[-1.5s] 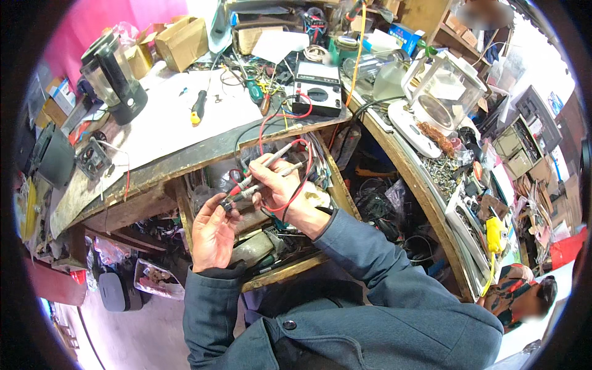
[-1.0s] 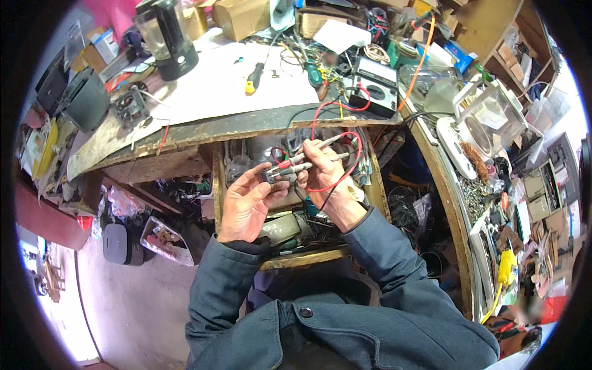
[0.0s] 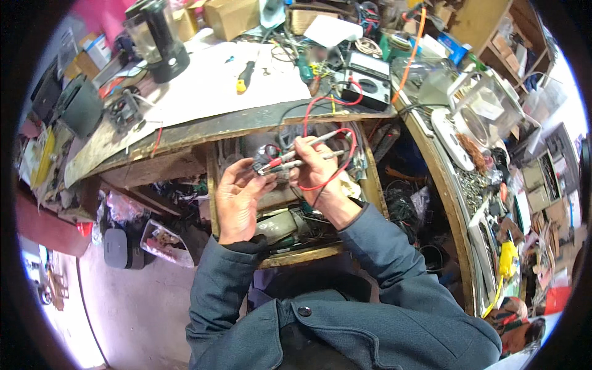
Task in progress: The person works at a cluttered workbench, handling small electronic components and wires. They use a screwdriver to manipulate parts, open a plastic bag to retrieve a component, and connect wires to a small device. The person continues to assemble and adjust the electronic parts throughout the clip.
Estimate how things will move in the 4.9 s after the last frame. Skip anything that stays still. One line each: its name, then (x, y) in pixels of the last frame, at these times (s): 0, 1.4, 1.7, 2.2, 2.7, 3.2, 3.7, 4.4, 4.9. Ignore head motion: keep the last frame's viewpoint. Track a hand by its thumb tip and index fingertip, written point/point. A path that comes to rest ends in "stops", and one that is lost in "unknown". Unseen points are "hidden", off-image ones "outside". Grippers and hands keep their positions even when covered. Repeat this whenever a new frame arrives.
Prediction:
red and black multimeter test probes: (298, 156) (293, 155) (292, 158) (293, 158) (322, 145) (394, 125) (382, 147) (358, 165) (342, 177)
small black rocker switch body: (258, 169) (252, 170) (251, 174) (251, 176) (246, 167) (248, 165) (243, 168) stops
left hand: (259, 178)/(251, 162) (251, 179)/(246, 167) (244, 176)/(245, 167) (245, 178)/(251, 164) (240, 172)/(240, 162) (242, 170)/(243, 159) (235, 168)/(235, 162) (240, 169)/(242, 157) (239, 175)/(241, 163)
right hand: (300, 139)/(296, 145) (295, 140)/(291, 150) (293, 141)/(289, 150) (294, 142)/(288, 149) (318, 130)/(313, 142) (376, 120)/(379, 120) (370, 158)/(369, 143) (311, 204)/(309, 198) (334, 209)/(336, 205)

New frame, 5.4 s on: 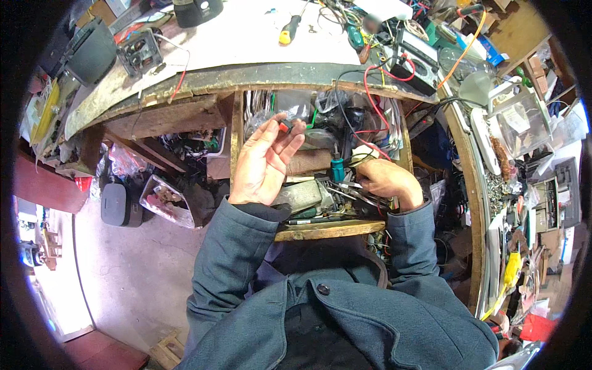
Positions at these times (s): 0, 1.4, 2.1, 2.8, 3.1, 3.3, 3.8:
small black rocker switch body: (286, 125) (293, 128) (290, 132) (292, 134) (295, 137) (298, 140) (301, 146)
metal tweezers: hidden (337, 130) (332, 142) (335, 132) (331, 128) (336, 128) (337, 125)
small red switch rocker cap: (283, 128) hidden (294, 138) (295, 140) (298, 141) (301, 144) (305, 152)
left hand: (275, 126)/(284, 117) (289, 135)/(291, 117) (286, 139)/(287, 125) (288, 141)/(288, 125) (292, 142)/(292, 129) (296, 145)/(295, 132) (301, 154)/(301, 139)
right hand: (365, 184)/(365, 179) (319, 134)/(317, 124) (315, 144)/(314, 132) (317, 137)/(313, 131) (318, 135)/(314, 129) (320, 137)/(314, 130) (321, 140)/(316, 138)

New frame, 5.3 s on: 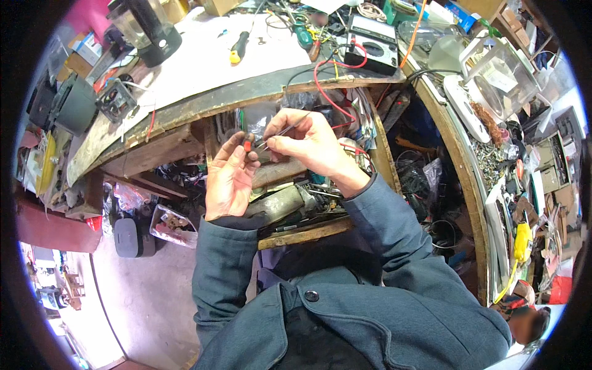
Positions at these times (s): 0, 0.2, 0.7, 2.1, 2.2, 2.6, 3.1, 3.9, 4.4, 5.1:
small black rocker switch body: (249, 141) (250, 144) (254, 146) (252, 153) (252, 153) (249, 156) (248, 156) (253, 157) (252, 160) (248, 159)
metal tweezers: (281, 132) (281, 132) (286, 133) (288, 137) (288, 137) (288, 152) (287, 158) (286, 143) (287, 138) (286, 168)
small red switch rocker cap: (247, 146) (249, 148) (251, 150) (256, 157) (256, 157) (255, 160) (254, 160) (257, 160) (256, 165) (253, 164)
left hand: (236, 148)/(241, 137) (236, 150)/(237, 140) (243, 158)/(242, 143) (247, 161)/(252, 142) (247, 162)/(252, 143) (245, 163)/(251, 146) (244, 163)/(249, 147) (247, 164)/(254, 147) (243, 167)/(253, 147) (242, 166)/(249, 150)
right hand: (270, 142)/(269, 140) (272, 141)/(271, 139) (269, 143)/(265, 134) (272, 149)/(268, 140) (272, 149)/(268, 143) (272, 158)/(267, 149) (269, 164)/(262, 154) (270, 157)/(266, 151) (270, 150)/(265, 146) (266, 168)/(260, 159)

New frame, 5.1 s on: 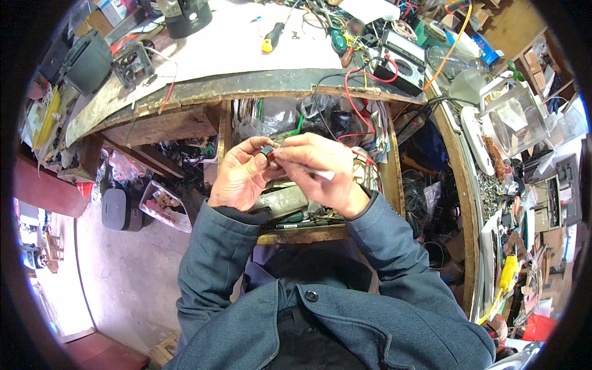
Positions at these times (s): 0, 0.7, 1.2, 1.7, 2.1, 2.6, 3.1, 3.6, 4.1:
small black rocker switch body: (267, 151) (277, 160) (267, 146) (276, 160) (263, 140) (267, 142) stops
metal tweezers: (307, 167) (306, 139) (304, 139) (306, 139) (298, 138) (287, 155) (281, 164) (278, 165) (282, 158)
small red switch rocker cap: (271, 157) (280, 167) (269, 151) (280, 166) (267, 144) stops
left hand: (260, 157)/(270, 142) (270, 164)/(277, 148) (258, 152)/(266, 137) (271, 162)/(278, 148) (253, 145)/(262, 134) (261, 145)/(273, 132) stops
right hand: (286, 164)/(282, 153) (293, 153)/(290, 151) (287, 147)/(282, 142) (293, 154)/(288, 152) (291, 137)/(297, 132) (285, 151)/(281, 139) (290, 152)/(282, 141) (287, 152)/(282, 140) (286, 152)/(278, 137)

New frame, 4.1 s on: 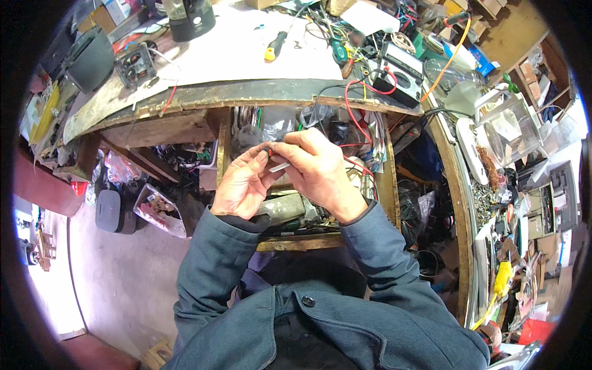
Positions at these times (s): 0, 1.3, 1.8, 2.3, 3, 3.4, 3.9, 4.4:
metal tweezers: (283, 166) (305, 141) (307, 140) (319, 128) (323, 57) (321, 56) (329, 121) (307, 147)
small red switch rocker cap: (271, 153) (276, 143) (279, 141) (293, 131) (307, 74) (307, 73) stops
right hand: (286, 160)/(279, 144) (282, 149)/(282, 145) (286, 142)/(281, 141) (301, 132)/(294, 135) (307, 69)/(314, 70) (311, 65)/(315, 66) (336, 112)/(324, 112) (296, 151)/(294, 140)

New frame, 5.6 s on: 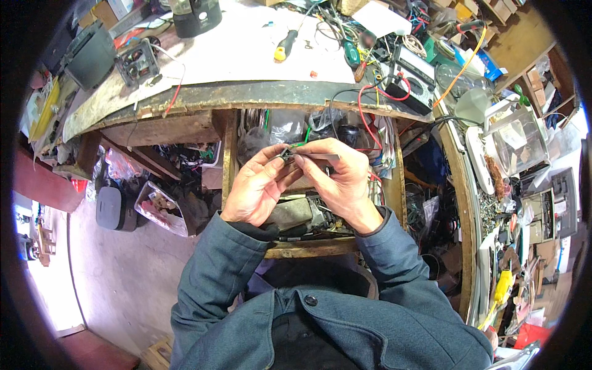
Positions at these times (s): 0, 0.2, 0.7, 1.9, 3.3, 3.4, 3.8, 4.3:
small black rocker switch body: (287, 154) (288, 156) (289, 157) (289, 159) (291, 87) stops
metal tweezers: (315, 156) (317, 154) (321, 149) (342, 143) (353, 128) (353, 127) (345, 131) (346, 131)
left hand: (276, 160)/(285, 147) (277, 161)/(287, 147) (280, 163)/(288, 147) (276, 165)/(285, 148) (281, 96)/(277, 82) (289, 116)/(285, 104) (303, 146)/(297, 134) (299, 142)/(296, 139)
right hand: (302, 160)/(303, 149) (301, 159)/(302, 151) (306, 154)/(305, 151) (327, 143)/(329, 138) (338, 126)/(338, 124) (339, 125)/(339, 122) (331, 130)/(331, 126) (332, 129)/(331, 126)

